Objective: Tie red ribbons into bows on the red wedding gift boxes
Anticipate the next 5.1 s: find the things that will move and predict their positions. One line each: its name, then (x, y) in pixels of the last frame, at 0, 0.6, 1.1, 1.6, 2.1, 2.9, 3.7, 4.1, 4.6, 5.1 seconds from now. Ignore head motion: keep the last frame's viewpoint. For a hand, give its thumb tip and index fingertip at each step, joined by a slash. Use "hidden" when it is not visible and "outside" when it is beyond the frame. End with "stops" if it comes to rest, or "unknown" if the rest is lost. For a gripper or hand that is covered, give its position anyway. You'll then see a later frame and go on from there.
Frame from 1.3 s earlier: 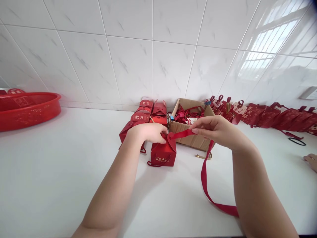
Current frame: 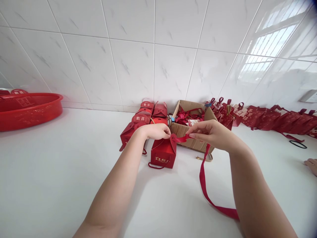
red satin ribbon: (203, 169) (201, 170) (199, 172) (193, 173) (191, 168) (188, 169) (187, 168) (188, 169) (183, 163) (195, 140)
left hand: (171, 138)/(170, 140) (172, 140)/(172, 141) (178, 133)/(169, 139) (173, 143)/(167, 141) (171, 142)/(166, 139) (171, 142)/(167, 143) (168, 142)/(171, 143) (170, 140)/(171, 143) (168, 100)/(171, 102) (179, 108)/(178, 104)
right hand: (189, 135)/(187, 137) (189, 136)/(186, 138) (190, 139)/(185, 141) (191, 145)/(186, 142) (178, 142)/(178, 145) (175, 141)/(174, 140) (173, 141)/(176, 141) (173, 140)/(177, 142) (184, 122)/(176, 129) (222, 111)/(213, 121)

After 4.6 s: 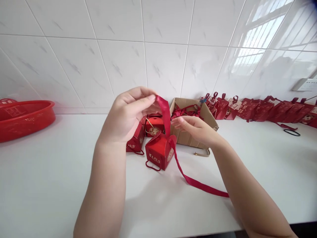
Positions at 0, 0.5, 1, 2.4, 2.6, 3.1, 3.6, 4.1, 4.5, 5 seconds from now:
red gift box with gold lettering: (160, 152) (160, 152) (162, 150) (161, 160) (162, 160) (163, 162) stops
red satin ribbon: (177, 162) (187, 138) (242, 110) (176, 155) (177, 156) (177, 159) (177, 161) (179, 158) stops
left hand: (158, 99)/(161, 101) (170, 106)/(169, 103) (160, 143)/(157, 137) (149, 141)/(148, 143) (150, 141)/(150, 136) (147, 141)/(153, 142) (154, 143)/(153, 145) (156, 146)/(152, 142) (152, 143)/(148, 140) (148, 144)/(146, 140)
right hand: (178, 120)/(172, 128) (211, 106)/(204, 117) outside (163, 141)/(169, 146) (161, 142)/(167, 148) (160, 145)/(164, 150) (160, 145)/(164, 151) (163, 142)/(168, 148) (162, 139)/(166, 146) (159, 137)/(164, 144)

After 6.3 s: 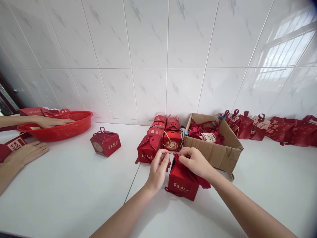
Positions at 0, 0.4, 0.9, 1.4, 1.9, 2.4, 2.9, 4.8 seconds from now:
red gift box with gold lettering: (183, 180) (182, 181) (182, 179) (184, 179) (184, 178) (183, 176) (183, 177) (175, 176)
red satin ribbon: (201, 180) (200, 181) (202, 181) (202, 179) (202, 179) (199, 177) (198, 176) (139, 144)
left hand: (169, 155)/(170, 156) (171, 156)/(174, 152) (173, 156)/(173, 158) (174, 151)/(169, 160) (175, 138)/(168, 146) (173, 157)/(170, 160) (172, 158)/(168, 160) unknown
right hand: (181, 158)/(186, 163) (181, 158)/(189, 163) (181, 160)/(188, 163) (181, 159)/(188, 163) (182, 157)/(185, 163) (182, 158)/(187, 165) (180, 157)/(186, 166) (202, 165)/(189, 159)

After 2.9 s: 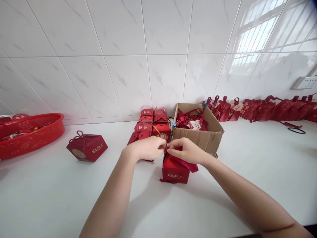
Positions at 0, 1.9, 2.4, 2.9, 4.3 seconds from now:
red gift box with gold lettering: (175, 168) (168, 169) (168, 169) (164, 175) (165, 186)
red satin ribbon: (188, 165) (126, 145) (140, 149) (136, 148) (165, 148)
right hand: (170, 150)/(176, 158) (191, 154)/(179, 150) (193, 143)/(192, 143) (196, 136)/(188, 130) (170, 145)/(165, 158)

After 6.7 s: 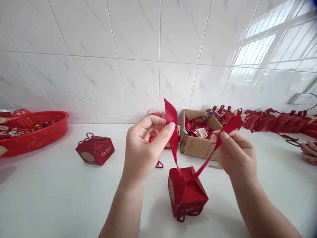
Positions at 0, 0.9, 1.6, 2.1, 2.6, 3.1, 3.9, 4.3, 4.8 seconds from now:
red gift box with gold lettering: (187, 192) (192, 180) (199, 192) (190, 188) (195, 188) stops
red satin ribbon: (176, 161) (226, 144) (222, 162) (213, 159) (212, 159) (197, 143) (210, 136) (197, 148) (194, 149)
left hand: (175, 125)/(171, 130) (180, 131)/(179, 128) (184, 117)/(182, 118) (189, 116)/(186, 119) (186, 120)/(184, 122) (206, 131)/(203, 134) (205, 139)/(203, 146) (202, 135)/(196, 147) (199, 144)/(200, 140)
right hand: (222, 135)/(220, 138) (232, 126)/(231, 137) (224, 125)/(219, 133) (217, 118)/(212, 126) (218, 119)/(212, 126) (202, 133)/(195, 129) (216, 127)/(211, 137) (203, 144)/(206, 153) (201, 138)/(206, 149)

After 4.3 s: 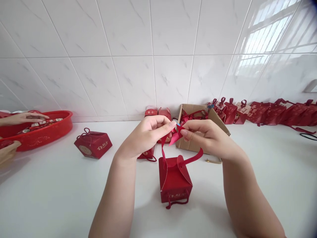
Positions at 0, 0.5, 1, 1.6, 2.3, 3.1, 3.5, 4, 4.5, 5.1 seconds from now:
red gift box with gold lettering: (175, 180) (175, 180) (175, 180) (176, 188) (179, 181) (181, 186) stops
red satin ribbon: (175, 137) (174, 139) (173, 132) (174, 150) (178, 172) (179, 172) (178, 173) (179, 172) (194, 177) (181, 170)
left hand: (178, 122)/(172, 136) (177, 133)/(180, 129) (170, 126)/(172, 126) (136, 149)/(135, 147) (121, 188)/(120, 190) (118, 185)/(115, 185) (118, 184)/(115, 184) (129, 173)/(129, 168) (186, 166)/(180, 171) (178, 167)/(169, 176)
right hand: (181, 132)/(186, 143) (181, 128)/(188, 139) (181, 123)/(182, 133) (212, 139)/(208, 149) (240, 178)/(240, 186) (243, 177)/(243, 184) (244, 177)/(242, 185) (229, 170)/(224, 162) (198, 179)/(203, 185) (195, 177)/(175, 173)

